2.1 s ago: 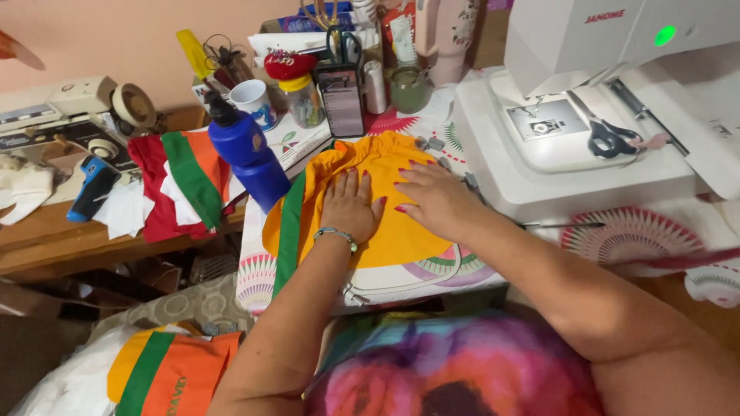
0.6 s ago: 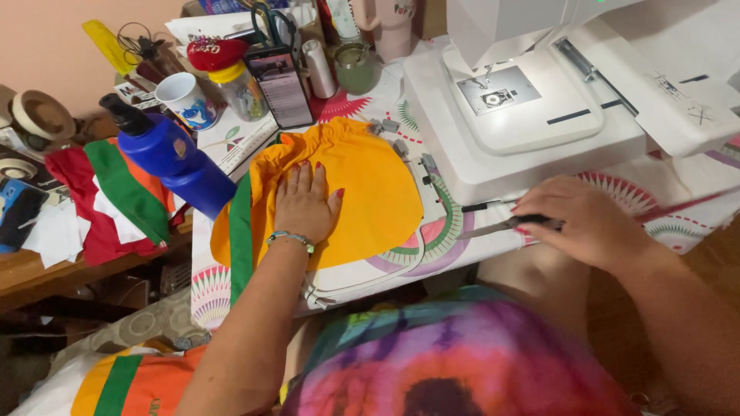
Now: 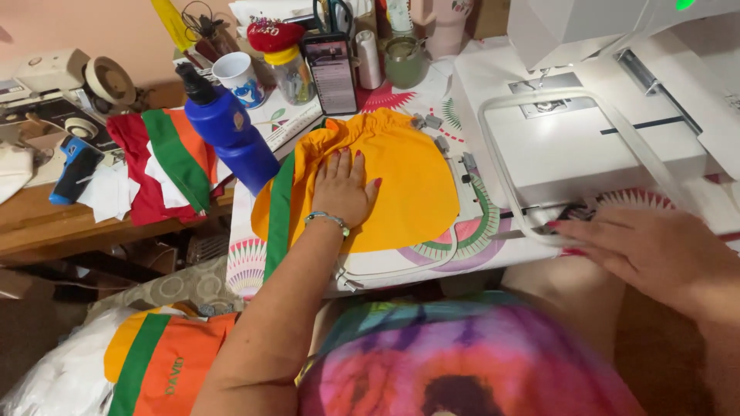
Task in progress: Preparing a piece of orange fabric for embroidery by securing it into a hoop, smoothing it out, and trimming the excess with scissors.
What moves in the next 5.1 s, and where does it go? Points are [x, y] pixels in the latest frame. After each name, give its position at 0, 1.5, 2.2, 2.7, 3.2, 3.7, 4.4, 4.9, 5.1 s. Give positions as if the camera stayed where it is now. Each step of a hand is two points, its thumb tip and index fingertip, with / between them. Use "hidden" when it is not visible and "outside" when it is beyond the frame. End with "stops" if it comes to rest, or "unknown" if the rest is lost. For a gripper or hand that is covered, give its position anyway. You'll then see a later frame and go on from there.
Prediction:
white inner embroidery hoop: [572, 168] [385, 202] [393, 194] [391, 194] [393, 195] [396, 201] stops
left hand: [378, 178]/[361, 154] [383, 178]/[364, 152] [382, 180]/[364, 153] [341, 175]/[352, 155] [317, 162]/[322, 143] [333, 177]/[335, 150] [335, 173]/[333, 154] [339, 178]/[334, 156] [341, 179]/[334, 156]
right hand: [586, 253]/[556, 225] [410, 156]/[396, 140] [431, 167]/[414, 142] [436, 171]/[415, 144] [433, 161]/[414, 144] stops

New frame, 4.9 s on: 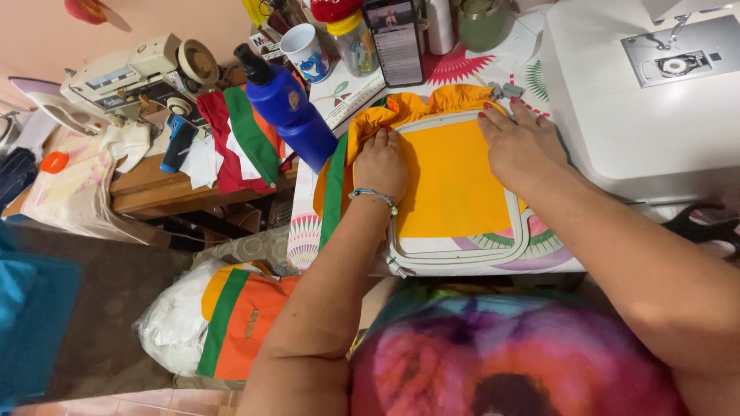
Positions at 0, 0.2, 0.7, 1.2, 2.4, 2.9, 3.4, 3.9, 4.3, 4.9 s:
white inner embroidery hoop: [456, 187] [454, 183] [454, 186] [449, 188] [449, 192] [455, 188] [453, 184] [442, 200] [444, 196] [447, 184]
left hand: [394, 156]/[391, 132] [396, 158]/[391, 133] [395, 154]/[390, 132] [439, 270]/[417, 225] [400, 278]/[393, 242] [401, 276]/[400, 238] [412, 281]/[394, 236] [411, 289]/[395, 241] [426, 223]/[423, 201] [453, 226]/[463, 181]
right hand: [504, 139]/[484, 118] [504, 141]/[482, 121] [504, 151]/[485, 117] [500, 155]/[482, 121] [504, 155]/[484, 125] [515, 152]/[491, 124] [513, 142]/[489, 119] [445, 258]/[435, 217] [441, 261]/[434, 227] [447, 266]/[443, 227]

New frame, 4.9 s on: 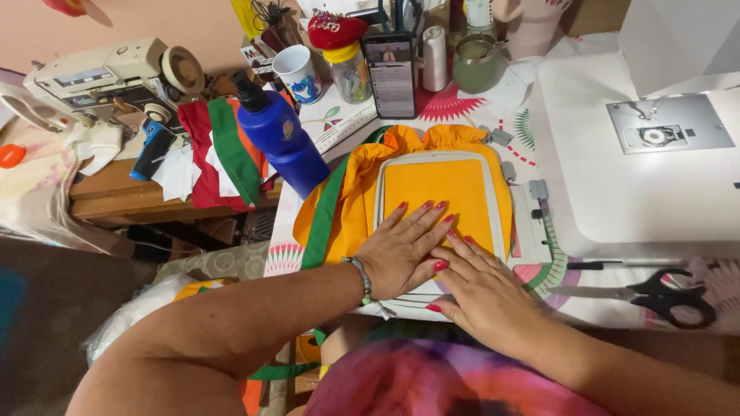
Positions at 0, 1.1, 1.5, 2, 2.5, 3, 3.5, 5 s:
white inner embroidery hoop: [437, 222] [426, 230] [425, 229] [425, 232] [424, 237] [424, 234] stops
orange fabric with green band: [412, 192] [412, 192] [412, 192] [400, 216] [396, 224] [392, 222] [405, 219] [406, 214]
outer embroidery hoop with screw and bracket: [445, 231] [435, 237] [434, 236] [431, 240] [428, 243] [430, 239] stops
left hand: [441, 266]/[453, 220] [429, 283]/[448, 254] [431, 282]/[450, 250] [347, 269]/[358, 241] [338, 290]/[351, 263] [337, 271]/[340, 244] [355, 230]/[355, 209] [288, 247]/[289, 232]
right hand: [433, 306]/[431, 265] [431, 316]/[435, 315] [435, 306]/[422, 298] [474, 320]/[464, 304] [470, 329]/[463, 314] [471, 325]/[474, 313] [472, 326]/[477, 313] [508, 264]/[500, 225]

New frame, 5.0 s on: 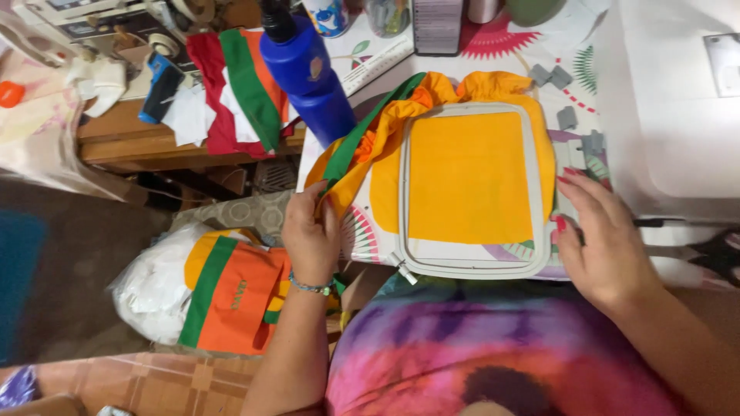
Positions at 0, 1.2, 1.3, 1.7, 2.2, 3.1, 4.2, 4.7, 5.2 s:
white inner embroidery hoop: [472, 187] [472, 187] [472, 187] [471, 186] [474, 183] [474, 180] [477, 170] [479, 174] [482, 177]
blue spray bottle: [306, 79] [306, 79] [306, 79] [306, 79] [306, 79] [306, 79] [306, 79] [306, 79] [310, 61]
left hand: [323, 200]/[323, 183] [328, 202]/[330, 189] [346, 207]/[346, 199] [445, 267]/[438, 261] [472, 293]/[443, 264] [474, 286]/[447, 260] [420, 175]/[418, 154] [318, 127]/[269, 86] [347, 117]/[307, 65]
right hand: [565, 225]/[562, 182] [563, 216]/[549, 189] [566, 217]/[550, 188] [489, 299]/[494, 264] [472, 279]/[493, 256] [467, 275]/[483, 253] [528, 91]/[531, 85] [539, 97]/[538, 76] [524, 110]/[542, 80]

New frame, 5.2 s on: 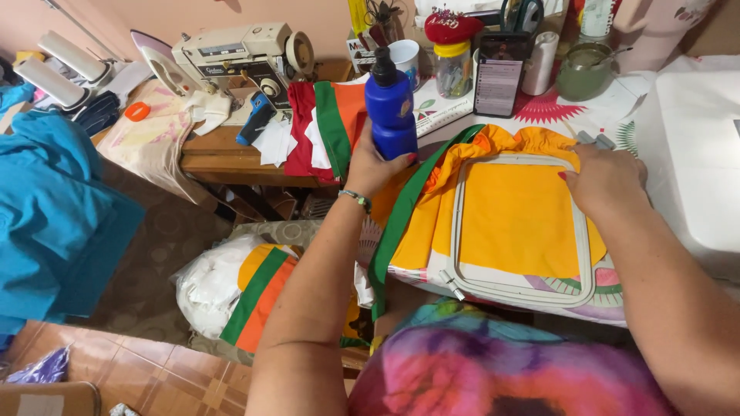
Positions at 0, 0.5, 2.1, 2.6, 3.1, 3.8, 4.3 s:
blue spray bottle: [392, 111] [367, 123] [380, 117] stops
left hand: [413, 156]/[387, 114] [390, 158]/[358, 129] unknown
right hand: [564, 170]/[582, 148] [568, 169]/[582, 148] [613, 146]/[596, 145] [586, 153]/[580, 146] [508, 310]/[513, 288] [518, 299]/[519, 281] [585, 150]/[596, 154]

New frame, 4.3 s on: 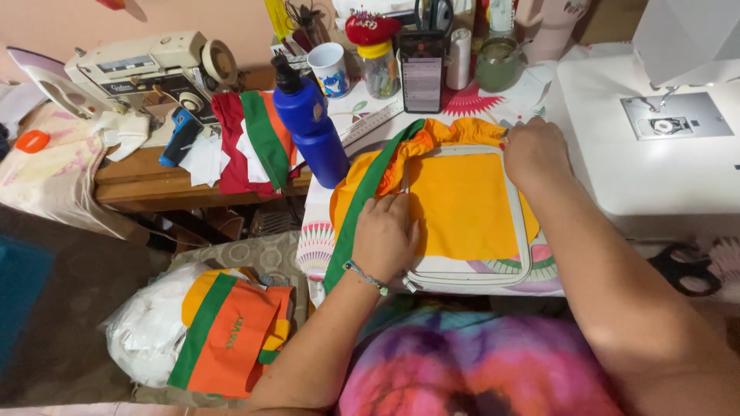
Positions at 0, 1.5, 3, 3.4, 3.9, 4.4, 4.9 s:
right hand: [504, 140]/[514, 143] [504, 163]/[517, 160] [516, 157]/[530, 162] [521, 158]/[530, 162] [522, 158]/[527, 161] [527, 162]/[531, 158] [520, 162]/[537, 150]

